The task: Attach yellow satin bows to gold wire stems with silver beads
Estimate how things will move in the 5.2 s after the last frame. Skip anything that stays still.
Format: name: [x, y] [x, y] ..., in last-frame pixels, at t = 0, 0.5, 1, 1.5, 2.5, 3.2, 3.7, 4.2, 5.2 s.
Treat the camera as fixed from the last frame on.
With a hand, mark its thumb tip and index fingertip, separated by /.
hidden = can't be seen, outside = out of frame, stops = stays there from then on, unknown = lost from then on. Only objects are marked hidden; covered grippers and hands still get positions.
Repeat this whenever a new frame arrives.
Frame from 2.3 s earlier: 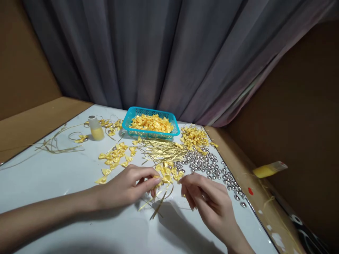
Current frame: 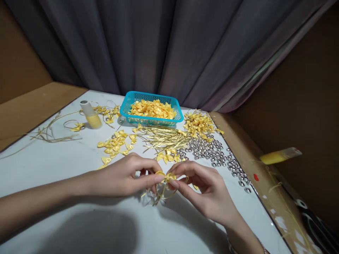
left hand: [164, 179]/[159, 188] [164, 180]/[161, 190] [164, 179]/[160, 187] [165, 177]/[161, 187] [165, 170]/[163, 184] [163, 174]/[163, 184] [167, 179]/[163, 190] [167, 181]/[163, 190] [170, 172]/[165, 188]
right hand: [173, 183]/[173, 180] [174, 180]/[170, 186] [172, 180]/[169, 184] [172, 180]/[170, 185] [173, 177]/[171, 182] [173, 179]/[171, 183] [174, 179]/[172, 185] [173, 181]/[171, 187] [175, 177]/[172, 181]

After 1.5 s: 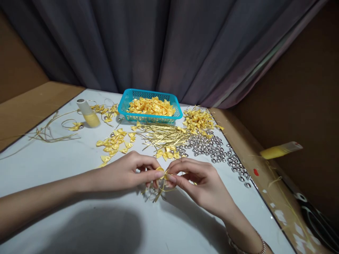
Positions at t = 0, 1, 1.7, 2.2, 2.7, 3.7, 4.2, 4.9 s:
left hand: [164, 174]/[160, 183] [164, 167]/[162, 181] [162, 171]/[162, 180] [165, 176]/[162, 187] [166, 178]/[162, 187] [168, 168]/[164, 185] [167, 171]/[164, 185] [164, 174]/[163, 186]

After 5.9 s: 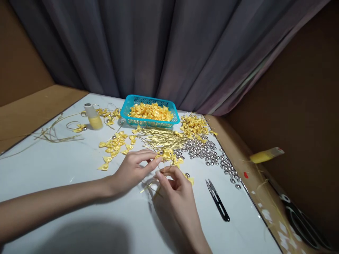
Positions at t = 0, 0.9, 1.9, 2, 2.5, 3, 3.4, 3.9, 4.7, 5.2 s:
yellow satin bow with silver bead and gold loop: [166, 157] [168, 164] [168, 171] [168, 171] [168, 173] [179, 163] stops
small bunch of yellow satin bows: [166, 154] [166, 154] [166, 154] [166, 154] [166, 154] [166, 154] [168, 154] [147, 151] [136, 148] [136, 148]
flat gold wire strip: [160, 189] [160, 189] [160, 189] [160, 189] [160, 189] [160, 189] [160, 189] [151, 181] [143, 180] [143, 180]
left hand: [160, 159]/[160, 168] [162, 166]/[162, 175] [164, 175]/[159, 186] [163, 176]/[159, 186] [164, 172]/[162, 183] [156, 156]/[158, 161] [172, 170]/[174, 173] [150, 161]/[155, 162] [150, 188]/[164, 180] [166, 161]/[164, 162]
right hand: [158, 171]/[158, 175] [175, 172]/[170, 168] [175, 175]/[170, 181] [174, 174]/[170, 182] [171, 176]/[172, 181] [178, 167]/[181, 171] [182, 169]/[184, 172] unknown

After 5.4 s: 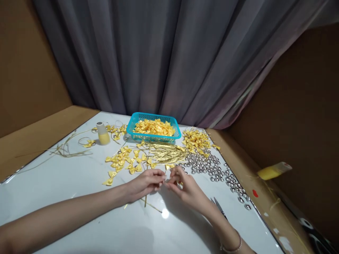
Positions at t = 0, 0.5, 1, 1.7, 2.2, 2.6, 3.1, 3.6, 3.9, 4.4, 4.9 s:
gold wire twist tie: [165, 181] [165, 180] [164, 175] [165, 179] [168, 189] [170, 197] [170, 203] stops
left hand: [166, 180]/[164, 179] [160, 172]/[157, 172] [162, 177]/[160, 181] [163, 178]/[157, 182] [166, 187]/[164, 187] [168, 196]/[166, 201] [169, 203]/[166, 209] [170, 204]/[166, 213] [170, 207]/[168, 215] stops
right hand: [167, 184]/[171, 181] [170, 184]/[170, 184] [176, 174]/[177, 176] [171, 183]/[168, 180] [174, 194]/[172, 195] [174, 198]/[173, 200] [176, 205]/[174, 206] [173, 208]/[172, 212] [173, 209]/[171, 213] [173, 205]/[172, 202] [172, 205]/[171, 200]

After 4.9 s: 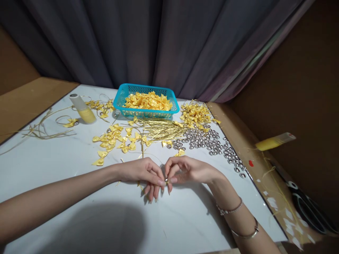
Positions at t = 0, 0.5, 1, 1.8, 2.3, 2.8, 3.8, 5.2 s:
yellow satin bow with silver bead and gold loop: hidden hidden hidden hidden [127, 137] [158, 110] [161, 112] [148, 174]
gold wire twist tie: [166, 181] [162, 163] [160, 161] [169, 147] [163, 144] [168, 116] hidden hidden
left hand: [166, 184]/[163, 190] [160, 163]/[158, 170] [158, 160]/[158, 167] [126, 147]/[123, 147] [131, 136]/[128, 142] [156, 112]/[154, 113] [159, 123]/[160, 127] [141, 162]/[150, 162]
right hand: [169, 182]/[168, 177] [168, 163]/[162, 160] [172, 160]/[161, 164] [180, 151]/[171, 153] [171, 146]/[165, 152] [175, 122]/[171, 124] [158, 134]/[153, 141] [184, 167]/[153, 153]

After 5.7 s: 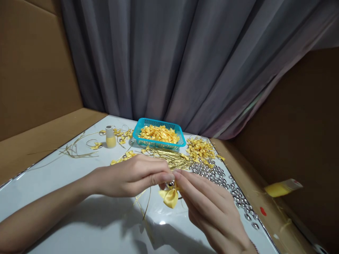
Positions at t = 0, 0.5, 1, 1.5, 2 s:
yellow satin bow with silver bead and gold loop: [170, 195] [171, 199] [167, 183] [170, 173] [175, 174]
left hand: [170, 177]/[164, 191] [171, 198]/[166, 197] [168, 174]/[163, 185] [167, 176]/[173, 177] unknown
right hand: [193, 199]/[173, 182] [191, 203]/[173, 182] [187, 187]/[169, 175] [186, 176]/[169, 179] [183, 182]/[181, 191]

